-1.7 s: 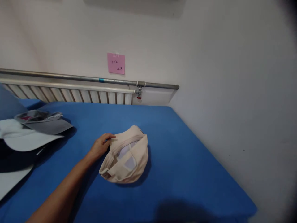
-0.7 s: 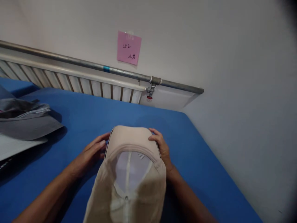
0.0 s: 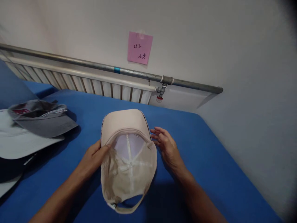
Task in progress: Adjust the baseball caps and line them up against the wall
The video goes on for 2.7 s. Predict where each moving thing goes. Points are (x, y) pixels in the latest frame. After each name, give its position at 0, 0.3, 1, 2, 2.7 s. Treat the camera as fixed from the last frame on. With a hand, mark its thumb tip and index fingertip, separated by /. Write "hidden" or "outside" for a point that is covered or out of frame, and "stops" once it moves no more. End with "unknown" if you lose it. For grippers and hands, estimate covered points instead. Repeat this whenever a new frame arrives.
beige baseball cap: (128, 158) (127, 154) (126, 150) (133, 152) (130, 153)
left hand: (111, 144)/(113, 144) (109, 143)/(111, 143) (108, 143)/(109, 145) (113, 152)/(112, 159) (109, 147)/(110, 150)
right hand: (158, 133)/(154, 128) (148, 150)/(142, 137) (153, 158)/(148, 158) (130, 176)/(126, 171) (127, 181)/(121, 177)

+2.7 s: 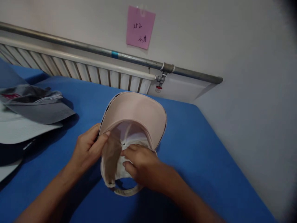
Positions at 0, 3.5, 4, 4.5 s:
beige baseball cap: (130, 138) (97, 160) (118, 144) (126, 135)
right hand: (127, 162)/(122, 159) (138, 155)/(131, 150) (142, 145)/(141, 145) (146, 139)/(147, 139)

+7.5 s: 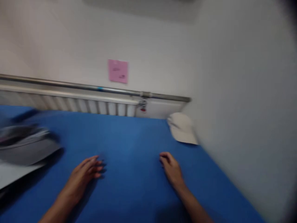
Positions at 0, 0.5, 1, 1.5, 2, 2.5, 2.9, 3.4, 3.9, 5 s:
gray baseball cap: (27, 144) (27, 144) (47, 132) (131, 161) (115, 166) (108, 177) (109, 180) (110, 192) (105, 201) (102, 199)
left hand: (91, 160)/(92, 158) (34, 153)/(37, 153) (44, 148)/(42, 151) (93, 177)/(103, 172) (82, 166)/(87, 169) (80, 159)/(79, 162) (114, 198)/(108, 196) (91, 192)/(98, 188) (102, 211)/(103, 221) outside/(108, 219)
right hand: (161, 157)/(161, 155) (150, 160)/(149, 159) (149, 159)/(148, 159) (154, 158)/(154, 151) (156, 156)/(158, 150) (152, 164)/(152, 156) (150, 166)/(150, 162) outside/(133, 218) (129, 208)/(121, 186) (120, 206)/(119, 211)

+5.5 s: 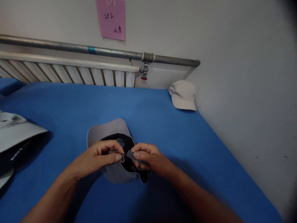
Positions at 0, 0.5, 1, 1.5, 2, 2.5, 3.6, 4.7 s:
left hand: (122, 155)/(123, 157) (126, 157)/(126, 162) (126, 159)/(124, 162) (126, 158)/(124, 161) (126, 158)/(124, 161) (128, 157)/(124, 160) (118, 146)/(120, 154) (125, 161)/(120, 165)
right hand: (133, 153)/(132, 157) (132, 160)/(131, 163) (131, 162)/(132, 164) (129, 161)/(131, 161) (131, 165)/(131, 157) (131, 165)/(130, 158) (130, 156)/(128, 152) (122, 170)/(117, 163)

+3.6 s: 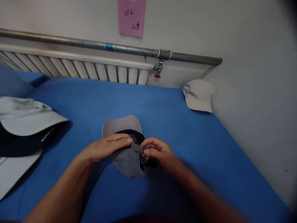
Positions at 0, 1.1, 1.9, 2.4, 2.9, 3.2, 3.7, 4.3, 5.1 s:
left hand: (134, 140)/(135, 148) (139, 154)/(134, 158) (137, 152)/(137, 155) (136, 152)/(137, 154) (138, 154)/(137, 154) (138, 153)/(137, 153) (140, 157)/(139, 154) (139, 154)/(138, 154) (140, 152)/(139, 153)
right hand: (144, 150)/(142, 146) (137, 162)/(133, 155) (143, 156)/(148, 158) (141, 157)/(142, 161) (145, 149)/(147, 154) (145, 151)/(147, 155) (145, 155)/(146, 159) (145, 153)/(146, 156) (143, 155)/(143, 156)

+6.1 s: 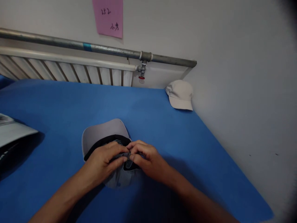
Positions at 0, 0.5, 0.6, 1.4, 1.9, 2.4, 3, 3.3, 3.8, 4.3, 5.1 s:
left hand: (124, 156)/(131, 154) (127, 156)/(130, 155) (127, 156)/(130, 157) (128, 157)/(130, 158) (127, 158)/(130, 157) (127, 158)/(130, 155) (127, 159)/(126, 156) (127, 157)/(126, 154) (124, 155)/(124, 152) (125, 155)/(123, 154) (127, 155)/(122, 159)
right hand: (132, 155)/(133, 162) (133, 157)/(135, 162) (133, 157)/(135, 162) (133, 156)/(134, 157) (133, 156)/(135, 160) (133, 155)/(134, 159) (131, 161)/(127, 154) (130, 159)/(126, 154) (130, 160)/(129, 152) (127, 163)/(125, 157) (125, 165)/(124, 158)

